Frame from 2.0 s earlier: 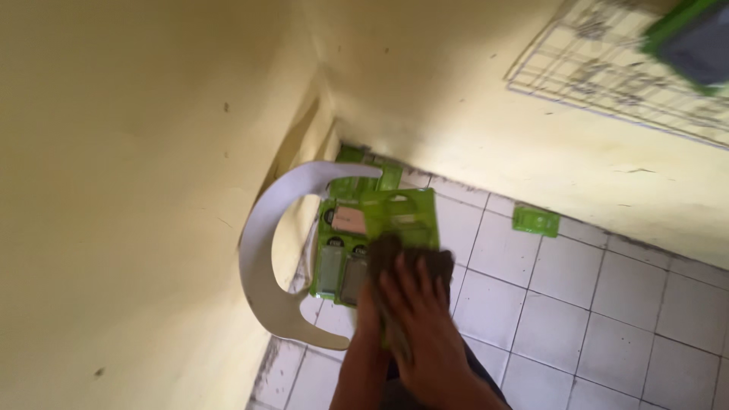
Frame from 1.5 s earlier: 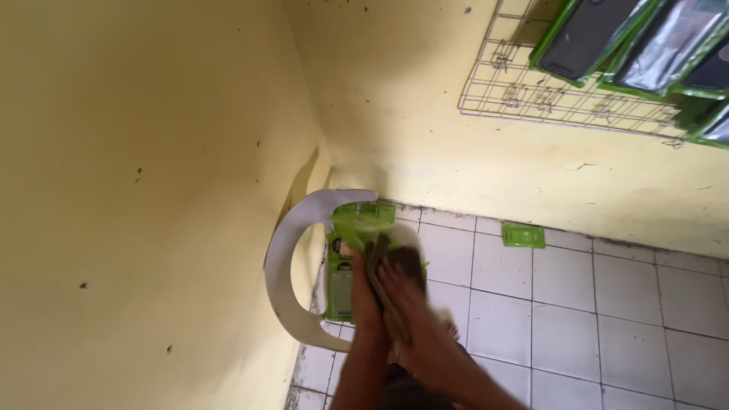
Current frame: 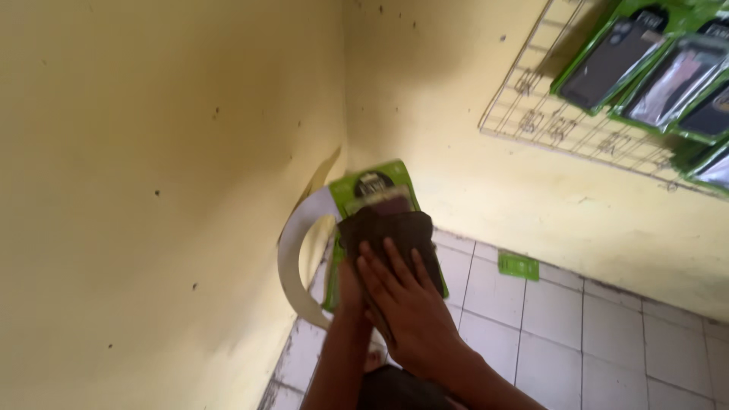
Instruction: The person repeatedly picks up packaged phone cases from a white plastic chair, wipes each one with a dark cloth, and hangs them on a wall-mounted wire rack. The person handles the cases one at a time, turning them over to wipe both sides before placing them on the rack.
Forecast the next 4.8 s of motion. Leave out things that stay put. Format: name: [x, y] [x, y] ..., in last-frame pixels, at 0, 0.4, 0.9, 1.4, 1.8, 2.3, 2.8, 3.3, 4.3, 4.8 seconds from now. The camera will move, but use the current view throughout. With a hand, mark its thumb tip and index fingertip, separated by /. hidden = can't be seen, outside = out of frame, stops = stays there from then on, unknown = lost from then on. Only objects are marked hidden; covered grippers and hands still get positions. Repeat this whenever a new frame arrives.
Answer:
dark cloth: [387, 248] [433, 270] [403, 222] [378, 292] [422, 286] [401, 284] [393, 278] stops
maroon phone case in green package: [383, 228] [376, 253] [402, 290] [332, 279] [347, 356] [381, 350] [485, 293] [607, 184] [617, 109] [579, 111]
left hand: [347, 242]/[379, 224] [341, 230]/[372, 224] [383, 252]/[404, 243] [304, 266]/[320, 253] [322, 331]/[336, 326] [362, 317]/[372, 318] [492, 261]/[492, 258] [627, 142]/[641, 103] [632, 84]/[635, 42] [539, 154]/[532, 133]
right hand: [370, 312]/[362, 262] [456, 264]/[433, 266] [401, 255]/[396, 215] [397, 309]/[394, 295] [421, 283]/[420, 279] [413, 305]/[413, 291] [530, 263]/[542, 239] [660, 154]/[684, 119] [651, 87]/[689, 44] [605, 163]/[623, 133]

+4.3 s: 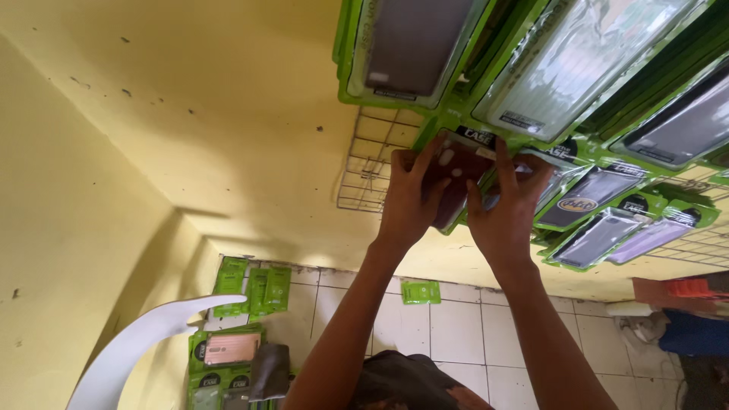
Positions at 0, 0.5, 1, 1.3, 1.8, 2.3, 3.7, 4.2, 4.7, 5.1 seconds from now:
dark cloth: [270, 370] [270, 370] [270, 370] [270, 370] [279, 362] [298, 345] outside outside outside outside
maroon phone case in green package: [458, 171] [412, 199] stops
dark phone case in green package: outside outside outside outside outside [242, 400] outside outside outside outside
left hand: [449, 181]/[440, 133] [369, 265]/[354, 240] outside outside outside outside outside outside outside outside
right hand: [470, 183]/[497, 137] [442, 272]/[452, 240] outside/[334, 402] outside [276, 402]/[270, 376] [303, 351]/[304, 349] outside outside outside outside

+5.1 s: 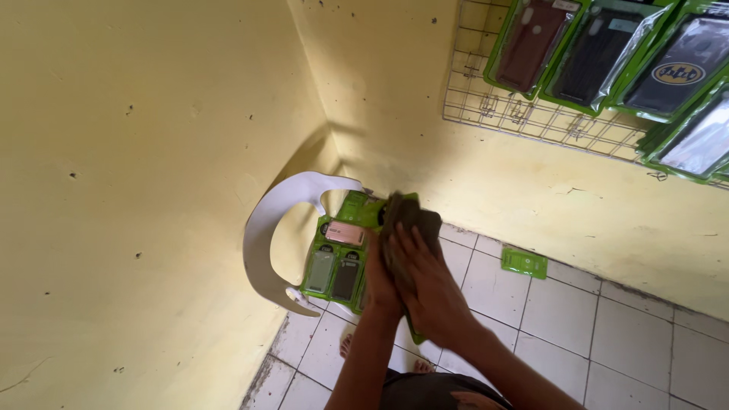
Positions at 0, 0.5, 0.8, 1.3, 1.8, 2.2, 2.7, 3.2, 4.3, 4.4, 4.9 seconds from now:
dark cloth: [410, 233] [476, 275] [461, 277] [437, 251] [430, 223] [383, 247] [346, 271] [367, 252] [353, 260] stops
dark phone case in green package: [401, 262] [424, 232] [400, 242] [403, 228] [417, 240] [384, 258] [304, 259] [307, 272] [503, 207] [523, 212] [523, 171]
left hand: [364, 229]/[393, 211] [365, 223]/[379, 204] [387, 233]/[388, 218] [373, 224]/[407, 211] [396, 235]/[425, 223] [354, 256]/[383, 240] [280, 257]/[302, 244] [284, 261]/[309, 260] [496, 222]/[484, 169] [508, 214]/[492, 168] [507, 172]/[495, 135]
right hand: [399, 283]/[391, 236] [452, 272]/[447, 267] [455, 275]/[443, 270] [420, 306]/[422, 255] [413, 257]/[412, 212] [369, 289]/[356, 255] [352, 298]/[337, 268] [356, 256]/[357, 246] [514, 216]/[505, 219] [536, 221]/[525, 224] [548, 169]/[594, 138]

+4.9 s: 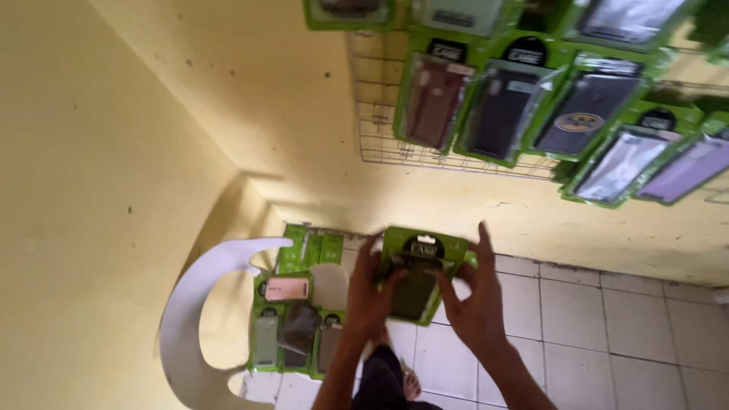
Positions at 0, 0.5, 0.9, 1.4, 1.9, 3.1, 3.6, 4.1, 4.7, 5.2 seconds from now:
dark cloth: [298, 326] [298, 326] [298, 326] [298, 326] [298, 326] [295, 347] [337, 311] [382, 310] [394, 325] [475, 328]
dark phone case in green package: [417, 277] [347, 120] [344, 80] [341, 77] [346, 68] hidden hidden hidden hidden [412, 145]
dark phone case in green package: [329, 344] [329, 344] [329, 344] [329, 344] [329, 344] [329, 344] [329, 344] [335, 345] [339, 335] [449, 347]
left hand: [403, 274]/[383, 231] [343, 122]/[328, 78] [340, 82]/[329, 40] [345, 77]/[332, 40] [357, 80]/[340, 44] [301, 361]/[297, 373] [357, 320]/[347, 316] [361, 361]/[336, 349] [348, 353]/[333, 339] [439, 351]/[464, 344]
right hand: [440, 275]/[478, 231] [374, 131]/[376, 84] [368, 98]/[373, 47] [363, 97]/[365, 48] [351, 173]/[351, 138] [347, 334]/[345, 334] [352, 304]/[351, 309] [390, 304]/[391, 305] [407, 322]/[406, 324] [452, 361]/[464, 321]

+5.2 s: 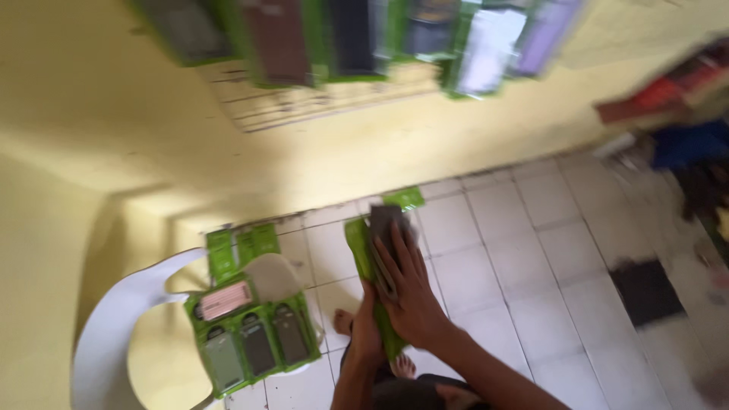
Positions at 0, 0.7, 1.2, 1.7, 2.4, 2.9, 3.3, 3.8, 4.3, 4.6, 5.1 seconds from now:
dark cloth: [390, 241] outside outside outside outside outside outside [279, 374] [278, 319] [277, 338] [277, 338]
dark phone case in green package: [374, 273] [522, 326] [431, 332] [431, 364] [423, 376] [287, 377] [209, 407] outside outside outside [325, 365]
left hand: [368, 284]/[393, 268] [467, 308]/[529, 296] [409, 347]/[447, 323] [399, 349]/[382, 308] [377, 346]/[418, 322] [243, 363]/[288, 337] outside/[217, 377] outside outside outside [301, 351]/[312, 339]
right hand: [378, 285]/[375, 238] outside/[495, 379] outside/[450, 359] [485, 389]/[471, 363] outside/[443, 389] outside outside [317, 392]/[282, 377] [281, 328]/[271, 307] [301, 370]/[295, 338] [364, 329]/[359, 305]

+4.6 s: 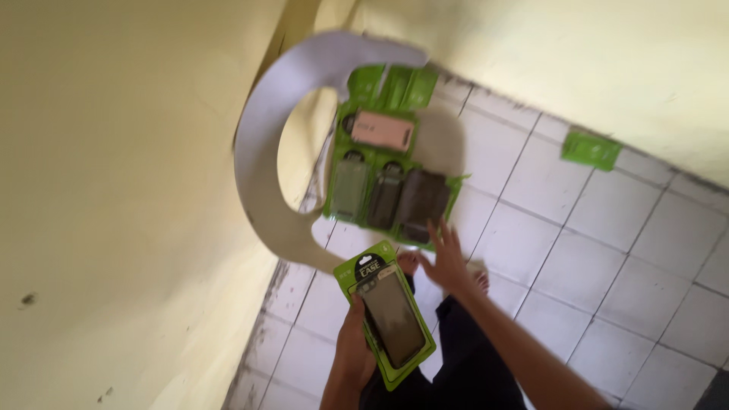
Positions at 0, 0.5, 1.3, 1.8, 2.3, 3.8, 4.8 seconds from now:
dark phone case in green package: [387, 314] [565, 343] hidden hidden hidden hidden hidden
left hand: [352, 298]/[381, 289] [553, 311]/[553, 294] unknown
right hand: [414, 254]/[428, 220] [666, 356]/[659, 307] unknown

